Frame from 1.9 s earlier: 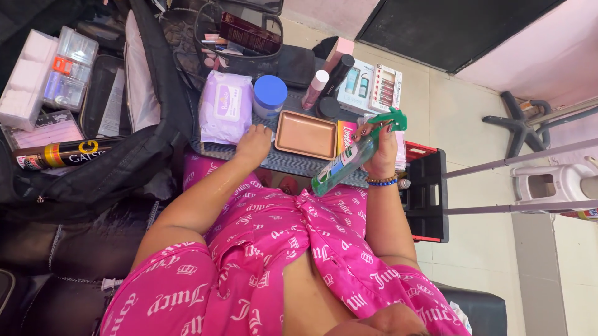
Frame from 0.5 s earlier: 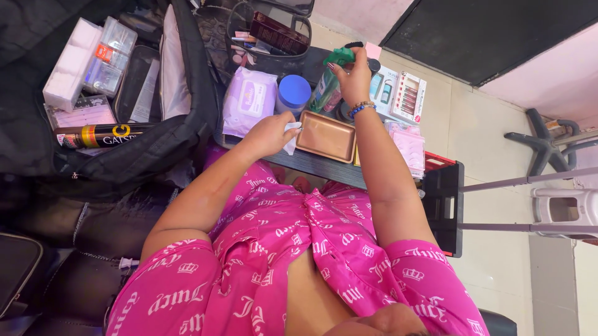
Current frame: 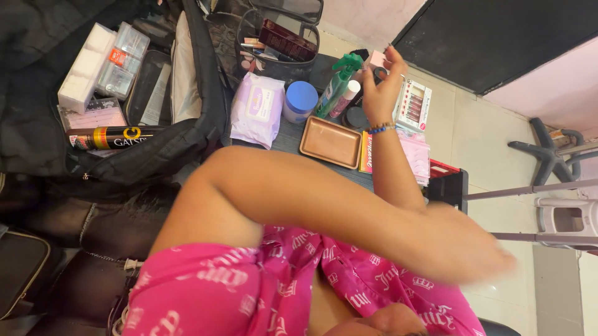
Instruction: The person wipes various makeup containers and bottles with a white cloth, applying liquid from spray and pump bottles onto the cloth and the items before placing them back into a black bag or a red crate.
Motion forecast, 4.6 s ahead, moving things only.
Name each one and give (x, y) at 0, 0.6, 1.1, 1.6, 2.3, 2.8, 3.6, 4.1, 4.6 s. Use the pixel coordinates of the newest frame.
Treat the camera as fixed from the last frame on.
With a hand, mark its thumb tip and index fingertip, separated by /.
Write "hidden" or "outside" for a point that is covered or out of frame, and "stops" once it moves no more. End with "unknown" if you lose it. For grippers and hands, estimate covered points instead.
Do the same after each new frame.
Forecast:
white wipe cloth: hidden hidden (450, 146) (412, 154) (368, 162) (335, 176) (294, 177) stops
left hand: (484, 268)/(474, 268) outside (448, 151)/(449, 143) (356, 191)/(353, 184) (357, 178)/(369, 161) (326, 171)/(334, 167) (300, 163)/(289, 168) stops
right hand: (364, 69)/(389, 50) (435, 107)/(454, 99) (326, 207)/(322, 197) (278, 200)/(264, 168) (372, 172)/(352, 156) (389, 225)/(379, 219) (392, 226)/(393, 225) (389, 211)/(391, 207) (389, 206)/(391, 207)

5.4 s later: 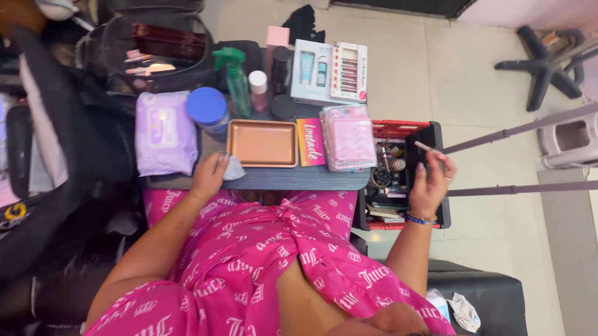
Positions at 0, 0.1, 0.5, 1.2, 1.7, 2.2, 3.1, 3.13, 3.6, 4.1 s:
green spray bottle: (236, 86) (236, 86) (236, 86) (234, 115) (252, 192) (233, 151) (139, 104) stops
white wipe cloth: (233, 169) (233, 159) (236, 158) (205, 133) (222, 136) (219, 136) (195, 125) (197, 125) (228, 135) (242, 145)
slim pink and white makeup pen: (428, 150) (409, 147) (242, 147) (203, 147) (224, 149) (216, 140) (200, 144) (201, 142) (237, 135) (228, 134)
left hand: (227, 159)/(225, 160) (226, 156)/(224, 156) (244, 164)/(241, 147) (204, 144)/(205, 128) (225, 150)/(226, 133) (216, 143)/(222, 130) (191, 129)/(200, 124) (193, 128)/(203, 123) (216, 137)/(232, 124) (235, 145)/(245, 138)
right hand: (421, 166)/(427, 153) (416, 166)/(423, 151) (257, 170)/(243, 157) (229, 92)/(227, 77) (241, 164)/(243, 162) (251, 104)/(247, 93) (236, 105)/(241, 98) (231, 121)/(234, 117) (249, 151)/(247, 157) (243, 156)/(240, 152)

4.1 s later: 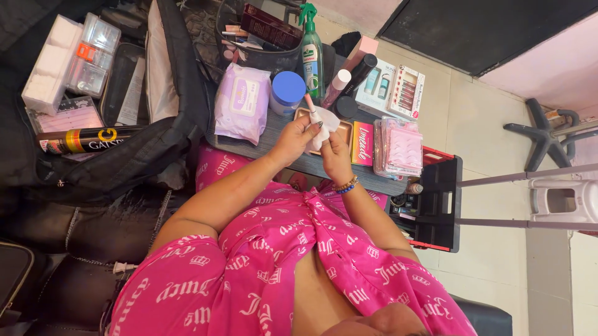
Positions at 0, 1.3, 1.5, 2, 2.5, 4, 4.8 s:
green spray bottle: (311, 59) (314, 58) (315, 56) (315, 59) (319, 74) stops
white wipe cloth: (323, 126) (279, 122) (269, 125) (264, 125) (280, 125) (318, 154) (310, 128)
slim pink and white makeup pen: (314, 114) (269, 114) (259, 114) (253, 112) (273, 111) (337, 136) (315, 143)
left hand: (319, 125)/(326, 121) (273, 120)/(280, 112) (262, 120)/(270, 115) (257, 119)/(266, 113) (276, 121)/(285, 114) (324, 149)/(321, 150) (310, 122)/(314, 121)
right hand: (322, 136)/(318, 133) (326, 49)/(336, 36) (311, 52)/(331, 26) (318, 57)/(330, 29) (334, 69)/(338, 44) (340, 135)/(345, 133) (318, 154)/(314, 157)

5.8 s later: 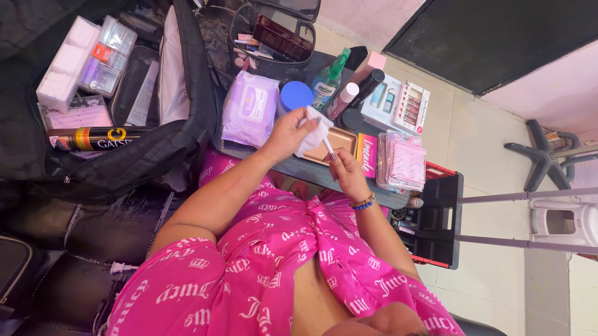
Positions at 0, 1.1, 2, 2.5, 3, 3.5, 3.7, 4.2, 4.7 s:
white wipe cloth: (315, 131) (241, 31) (234, 44) (270, 131) (283, 176) stops
slim pink and white makeup pen: (328, 146) (249, 45) hidden hidden hidden hidden hidden hidden hidden
left hand: (314, 120)/(319, 120) (238, 32)/(236, 30) (236, 53)/(228, 46) (276, 138)/(272, 134) (288, 186)/(280, 172) stops
right hand: (332, 157)/(328, 161) (356, 187)/(359, 174) (363, 218)/(362, 208) (404, 243)/(402, 244) (414, 226)/(414, 228) (385, 211)/(390, 211) (385, 207)/(386, 204) (386, 201)/(391, 199) (384, 206)/(384, 207)

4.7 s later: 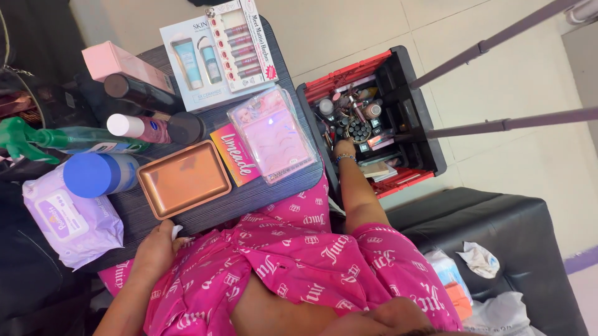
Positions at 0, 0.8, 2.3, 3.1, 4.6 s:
white wipe cloth: (177, 231) (163, 228) (108, 255) (148, 277) (148, 286)
dark pink lip gloss tube with white cap: hidden (297, 156) (182, 225) (176, 237) (178, 243)
left hand: (187, 238)/(172, 232) (170, 225)/(159, 195) (105, 256)/(94, 241) (147, 263)/(139, 262) (142, 266)/(131, 264)
right hand: (338, 143)/(339, 142) (323, 189)/(323, 175) (188, 238)/(186, 232) (181, 239)/(176, 238) (182, 244)/(179, 242)

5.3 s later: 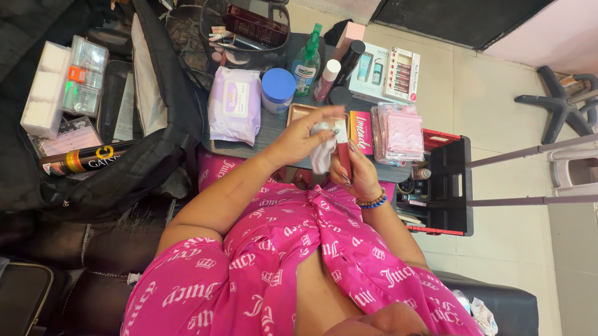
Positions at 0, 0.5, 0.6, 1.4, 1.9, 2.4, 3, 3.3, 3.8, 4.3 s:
white wipe cloth: (322, 148) (323, 157) (323, 158) (324, 160) (324, 160) (325, 160) (337, 151) (342, 157) (345, 130) (333, 128)
dark pink lip gloss tube with white cap: (342, 147) (346, 154) (346, 155) (346, 158) (347, 158) (347, 159) (363, 139) (360, 140) (342, 154) (336, 149)
left hand: (333, 136)/(341, 115) (333, 147)/(339, 131) (335, 150)/(340, 133) (335, 152)/(342, 136) (335, 154)/(343, 136) (335, 153)/(343, 136) (334, 157)/(341, 145) (334, 160)/(345, 153) (335, 143)/(352, 119) (340, 128)/(347, 119)
right hand: (352, 148)/(336, 144) (353, 159)/(343, 157) (354, 162)/(344, 158) (351, 164)/(342, 159) (351, 163)/(342, 159) (359, 159)/(342, 157) (343, 160)/(360, 137) (340, 161)/(356, 139) (345, 152)/(341, 143) (335, 159)/(338, 151)

